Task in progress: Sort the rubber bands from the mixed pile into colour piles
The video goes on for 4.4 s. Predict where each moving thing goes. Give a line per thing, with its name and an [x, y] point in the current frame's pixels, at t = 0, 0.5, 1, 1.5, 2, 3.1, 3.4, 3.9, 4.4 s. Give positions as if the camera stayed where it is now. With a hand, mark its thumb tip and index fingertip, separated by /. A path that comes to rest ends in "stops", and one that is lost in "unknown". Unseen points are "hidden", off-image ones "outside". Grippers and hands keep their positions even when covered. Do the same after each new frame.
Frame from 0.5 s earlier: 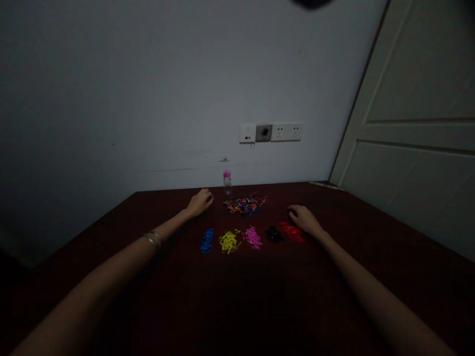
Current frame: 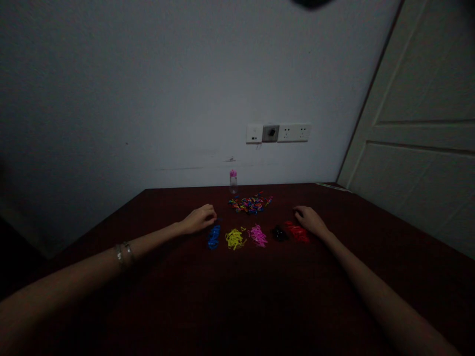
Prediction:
left hand: [216, 219]/[216, 222] [214, 226]/[216, 225] [204, 201]/[207, 198] [210, 205]/[211, 201] stops
right hand: [296, 213]/[292, 209] [296, 213]/[292, 210] [296, 213]/[293, 210] [296, 213]/[293, 209] [288, 210]/[283, 208] [258, 210]/[254, 209] [259, 210]/[256, 210] [262, 208]/[260, 209] [267, 208]/[266, 209]

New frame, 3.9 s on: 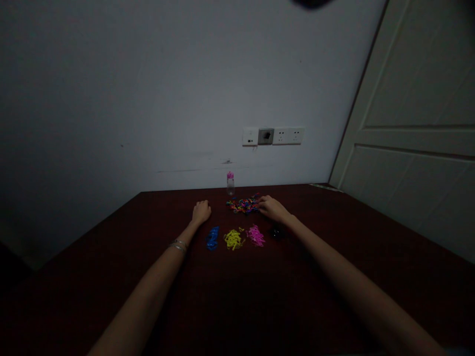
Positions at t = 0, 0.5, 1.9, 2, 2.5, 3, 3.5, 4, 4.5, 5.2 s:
blue rubber band: [258, 205] [262, 205] [235, 214] [228, 220] [216, 228] hidden hidden hidden hidden hidden
left hand: [209, 207]/[209, 205] [209, 207]/[208, 205] [209, 207]/[209, 206] [209, 207]/[209, 206] [209, 207]/[209, 205] [209, 207]/[208, 206] [209, 207]/[208, 205] [226, 198]/[226, 200] [230, 198]/[229, 198] [230, 197]/[230, 198]
right hand: [259, 209]/[257, 210] [263, 209]/[262, 209] [237, 215]/[235, 217] [230, 222]/[229, 223] [221, 229]/[219, 228] [273, 205]/[270, 205] [288, 210]/[285, 207] stops

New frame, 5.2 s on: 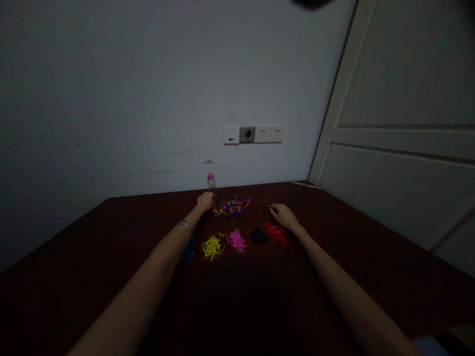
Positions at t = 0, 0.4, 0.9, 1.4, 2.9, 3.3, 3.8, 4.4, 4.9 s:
blue rubber band: hidden [210, 199] [204, 200] [205, 215] hidden hidden hidden hidden hidden
left hand: [213, 200]/[213, 201] [210, 197]/[209, 199] [203, 199]/[203, 200] [204, 216]/[203, 217] [190, 210]/[186, 208] stops
right hand: [270, 210]/[268, 208] [271, 209]/[268, 207] [272, 210]/[268, 207] [272, 209]/[269, 207] [273, 210]/[269, 207] [273, 210]/[269, 207] [270, 208]/[267, 205] [258, 204]/[251, 196] [256, 200]/[253, 200]

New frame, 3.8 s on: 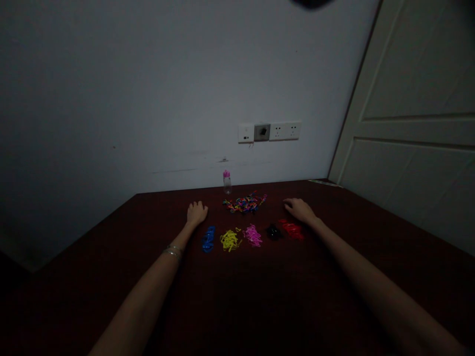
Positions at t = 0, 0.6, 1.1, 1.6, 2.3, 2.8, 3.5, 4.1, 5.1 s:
pink rubber band: hidden hidden [268, 196] [269, 196] [253, 219] [252, 227] hidden hidden hidden
left hand: [206, 207]/[201, 205] [206, 207]/[201, 206] [205, 208]/[202, 206] [206, 208]/[202, 207] [205, 207]/[202, 206] [205, 207]/[202, 206] [205, 207]/[202, 206] [221, 208]/[221, 209] [229, 209]/[228, 211]
right hand: [286, 206]/[283, 203] [273, 201]/[266, 194] [271, 198]/[267, 198] [270, 196]/[271, 197] [255, 218]/[254, 221] [253, 227]/[249, 228] [287, 209]/[285, 207] stops

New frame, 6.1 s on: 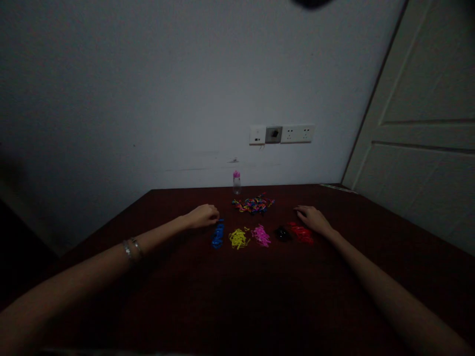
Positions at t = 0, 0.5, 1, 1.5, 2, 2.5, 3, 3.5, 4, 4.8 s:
blue rubber band: hidden hidden hidden hidden hidden hidden [274, 203] [276, 201] [275, 198] [225, 224]
left hand: [217, 220]/[217, 223] [208, 212]/[213, 210] [206, 207]/[207, 206] stops
right hand: [298, 212]/[294, 210] [298, 213]/[294, 209] [298, 213]/[293, 209] [298, 213]/[293, 209] [294, 213]/[289, 208] [275, 204]/[275, 203] [275, 203]/[275, 204] [276, 202]/[276, 203] [279, 200]/[277, 201] [229, 227]/[227, 227]

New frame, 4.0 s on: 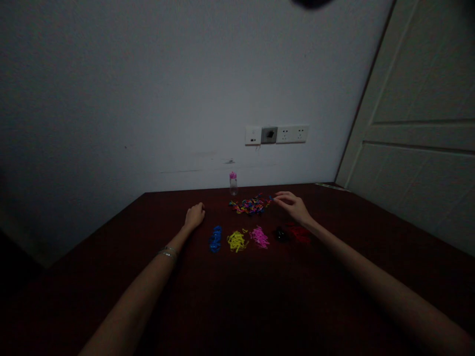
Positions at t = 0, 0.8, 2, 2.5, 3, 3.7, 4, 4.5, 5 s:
blue rubber band: [272, 199] [222, 227] hidden hidden hidden hidden hidden hidden hidden
yellow rubber band: hidden hidden hidden [236, 212] [236, 210] [239, 233] hidden hidden hidden
left hand: [203, 210]/[204, 209] [203, 211]/[204, 209] [204, 209]/[204, 208] [235, 212]/[236, 212] [237, 211]/[236, 212] [236, 234]/[239, 235] [229, 221]/[235, 219] [211, 206]/[214, 205] [208, 206]/[211, 205]
right hand: [276, 200]/[274, 201] [227, 230]/[225, 229] [298, 211]/[294, 209] [298, 212]/[295, 208] [298, 212]/[295, 208] [298, 212]/[295, 209] [299, 212]/[295, 209] [299, 212]/[295, 208] [290, 211]/[284, 207]

